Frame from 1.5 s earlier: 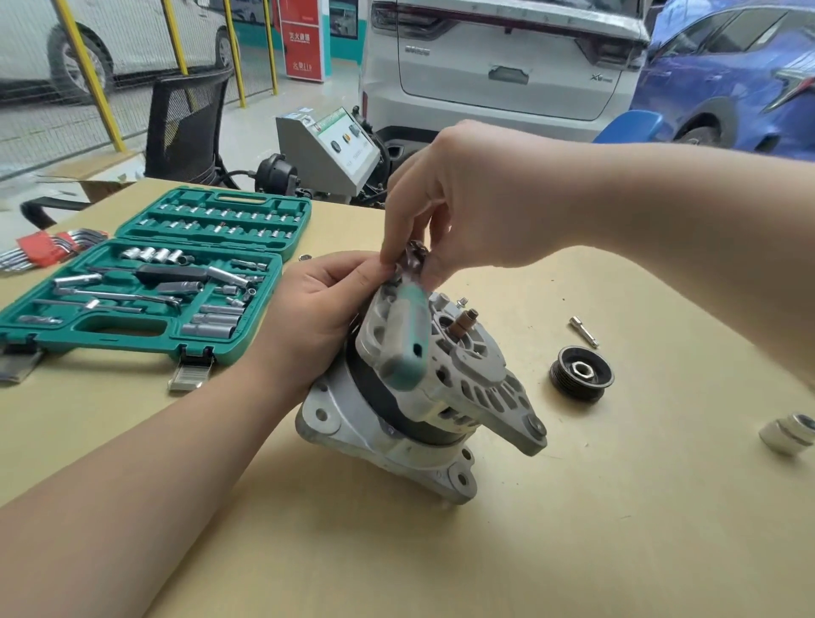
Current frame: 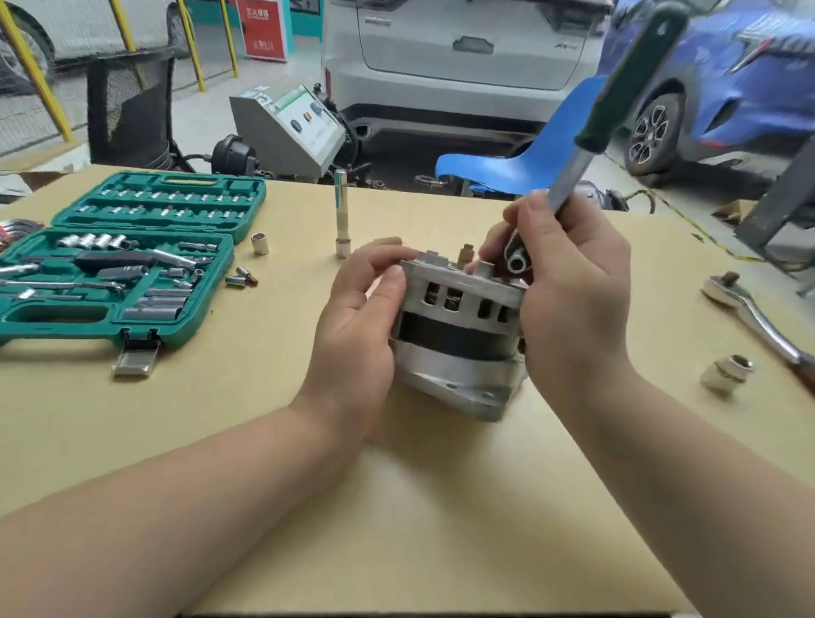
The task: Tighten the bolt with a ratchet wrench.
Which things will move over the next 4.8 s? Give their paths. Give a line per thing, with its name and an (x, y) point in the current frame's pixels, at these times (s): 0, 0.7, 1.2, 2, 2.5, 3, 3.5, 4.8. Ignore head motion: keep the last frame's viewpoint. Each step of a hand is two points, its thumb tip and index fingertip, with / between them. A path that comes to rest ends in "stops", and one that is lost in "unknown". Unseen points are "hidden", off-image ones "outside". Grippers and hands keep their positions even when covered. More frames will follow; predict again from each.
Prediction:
silver alternator: (458, 334) (475, 332) (472, 331) (475, 331) (488, 342) (442, 312) (458, 326) (438, 285)
green-handled ratchet wrench: (588, 150) (660, 180) (686, 218) (682, 223) (712, 246) (614, 191) (641, 238) (542, 243)
left hand: (388, 270)/(419, 260) (443, 395)/(431, 260) (443, 391)/(436, 268) (439, 334)/(429, 261) (423, 253)/(464, 280) (388, 244)/(384, 252) (411, 287)/(410, 247) (436, 311)/(389, 234)
right hand: (528, 197)/(504, 229) (592, 215)/(563, 231) (609, 231)/(580, 239) (602, 233)/(576, 238) (645, 260)/(615, 265) (567, 229)/(535, 246) (587, 279)/(553, 293) (521, 232)/(525, 196)

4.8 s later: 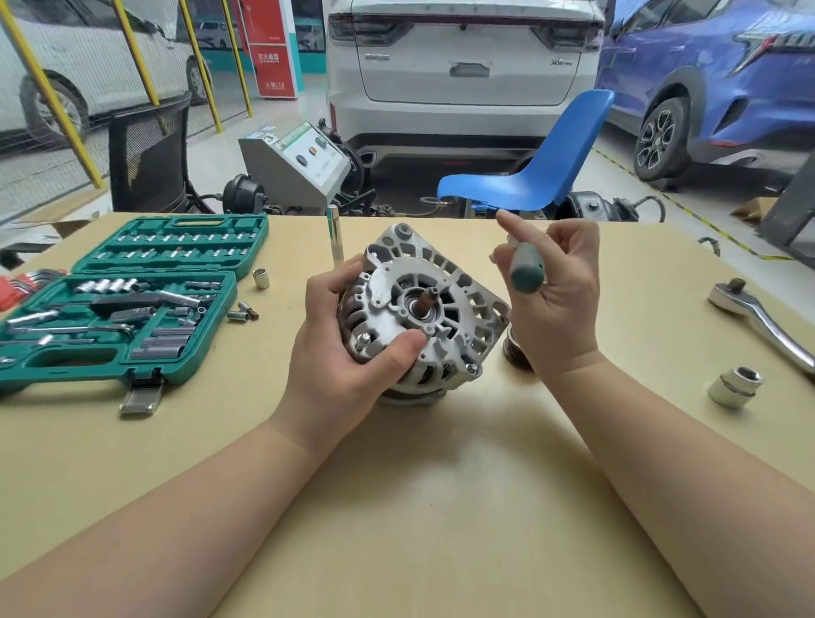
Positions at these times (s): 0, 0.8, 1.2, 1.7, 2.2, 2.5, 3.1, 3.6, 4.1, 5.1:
silver alternator: (418, 315) (423, 303) (422, 306) (421, 305) (419, 305) (420, 303) (425, 299) stops
green-handled ratchet wrench: (526, 265) (557, 382) (527, 366) (522, 359) (500, 347) (527, 347) (518, 346) (528, 428) (508, 338) (518, 348)
left hand: (416, 340)/(368, 268) (408, 317)/(376, 251) (422, 383)/(387, 245) (417, 395)/(382, 243) (421, 387)/(392, 263) (420, 386)/(390, 261) (453, 379)/(406, 269) (452, 359)/(418, 298) (455, 363)/(419, 300) (477, 339)/(469, 344)
right hand: (505, 255)/(505, 220) (568, 370)/(516, 306) (497, 378)/(492, 348) (480, 353)/(496, 348) (485, 362)/(496, 343) (483, 367)/(502, 346) (487, 350)/(498, 354) (469, 341)/(503, 364) (495, 350)/(476, 333) (489, 362)/(499, 350)

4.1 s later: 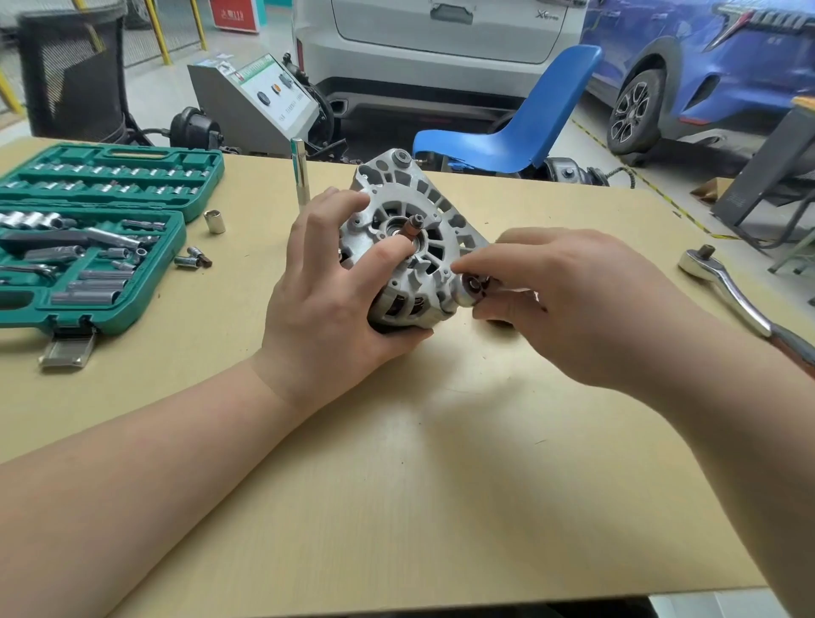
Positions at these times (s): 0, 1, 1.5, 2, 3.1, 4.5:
green-handled ratchet wrench: (494, 287) (503, 298) (510, 381) (496, 293) (528, 368) (515, 295)
left hand: (433, 316)/(396, 245) (459, 289)/(450, 295) (457, 292)/(446, 291) (457, 291)/(449, 293) (453, 294)/(443, 291) (451, 298)/(443, 291)
right hand: (480, 298)/(458, 282) (471, 313)/(483, 300) (453, 298)/(485, 303) (472, 307)/(475, 293) (465, 308)/(486, 300) (471, 310)/(470, 287)

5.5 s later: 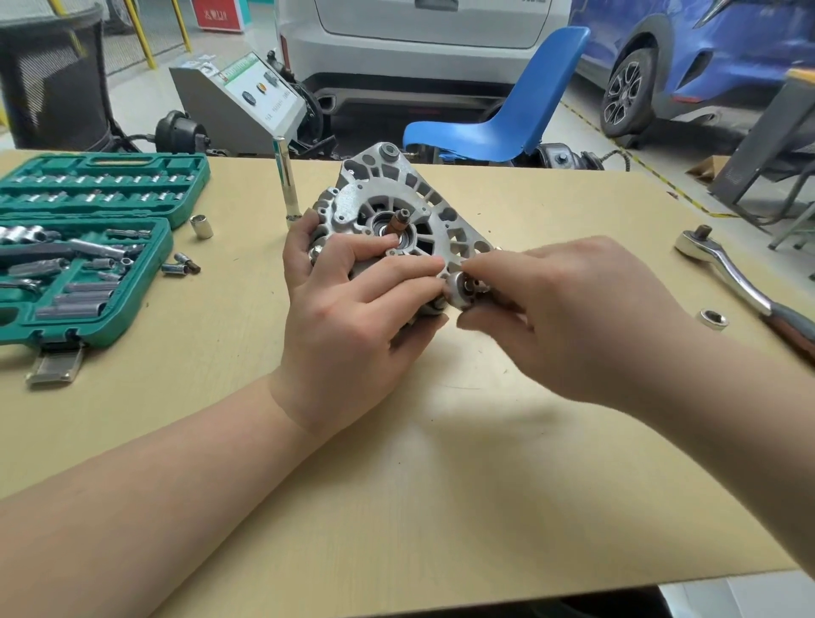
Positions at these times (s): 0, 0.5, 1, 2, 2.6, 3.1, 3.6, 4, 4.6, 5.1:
green-handled ratchet wrench: (490, 293) (482, 294) (493, 384) (527, 350) (470, 305) (486, 389) (469, 300) (500, 384) (480, 294) (500, 381)
right hand: (462, 305)/(471, 291) (479, 302)/(457, 280) (444, 313)/(466, 317) (461, 300)/(481, 278) (477, 289)/(462, 288) (437, 305)/(469, 302) (471, 307)/(460, 288) (440, 306)/(458, 292) (474, 298)/(464, 282) (432, 318)/(466, 298)

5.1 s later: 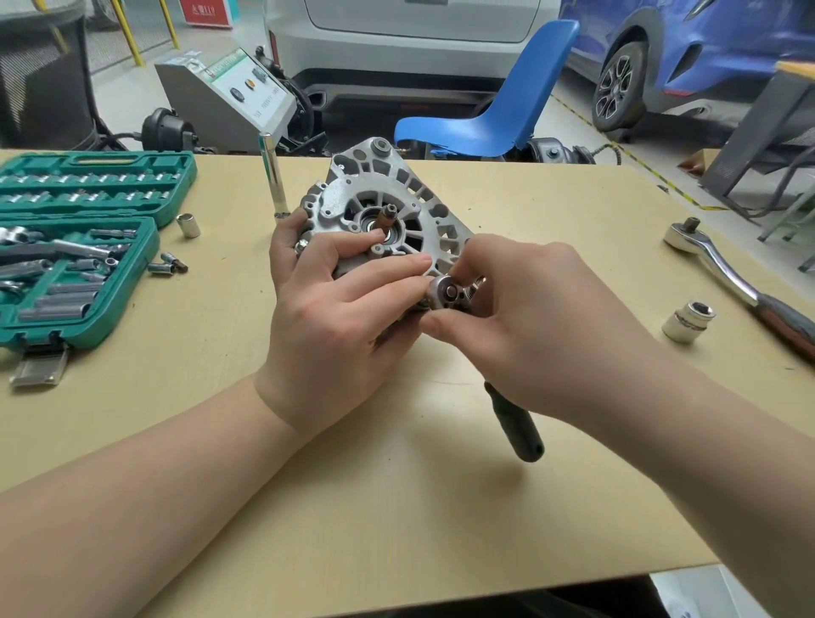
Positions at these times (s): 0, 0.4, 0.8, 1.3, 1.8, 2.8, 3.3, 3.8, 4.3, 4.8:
green-handled ratchet wrench: (488, 376) (477, 252) (465, 297) (461, 297) (474, 380) (491, 272) (473, 380) (473, 282) (500, 296) (491, 291)
left hand: (421, 295)/(415, 282) (424, 291)/(415, 283) (423, 290)/(416, 281) (426, 290)/(416, 283) (423, 290)/(413, 281) (380, 332)/(323, 173) (408, 325)/(320, 192) (413, 313)/(326, 207) (423, 305)/(417, 267) (421, 300)/(413, 275)
right hand: (419, 314)/(454, 294) (470, 282)/(447, 289) (441, 316)/(465, 288) (451, 307)/(455, 286) (427, 309)/(456, 295) (450, 297)/(430, 270) (412, 307)/(459, 302) (461, 301)/(445, 276) (452, 314)/(458, 282) (449, 312)/(456, 285)

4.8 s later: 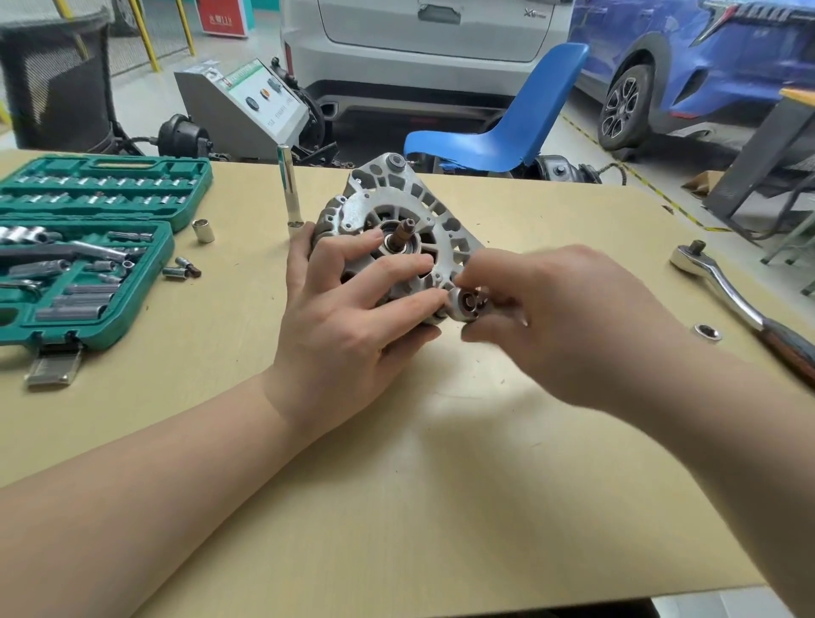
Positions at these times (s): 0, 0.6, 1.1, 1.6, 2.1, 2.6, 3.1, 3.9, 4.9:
green-handled ratchet wrench: (503, 307) (483, 306) (472, 300) (510, 375) (470, 299) (483, 306) (473, 304) (474, 305) (508, 365)
right hand: (461, 326)/(468, 301) (449, 328)/(473, 303) (489, 300)/(464, 293) (440, 324)/(471, 305) (472, 301)/(480, 290) (454, 326)/(481, 302) (456, 320)/(487, 299) (450, 323)/(489, 304) (436, 328)/(488, 309)

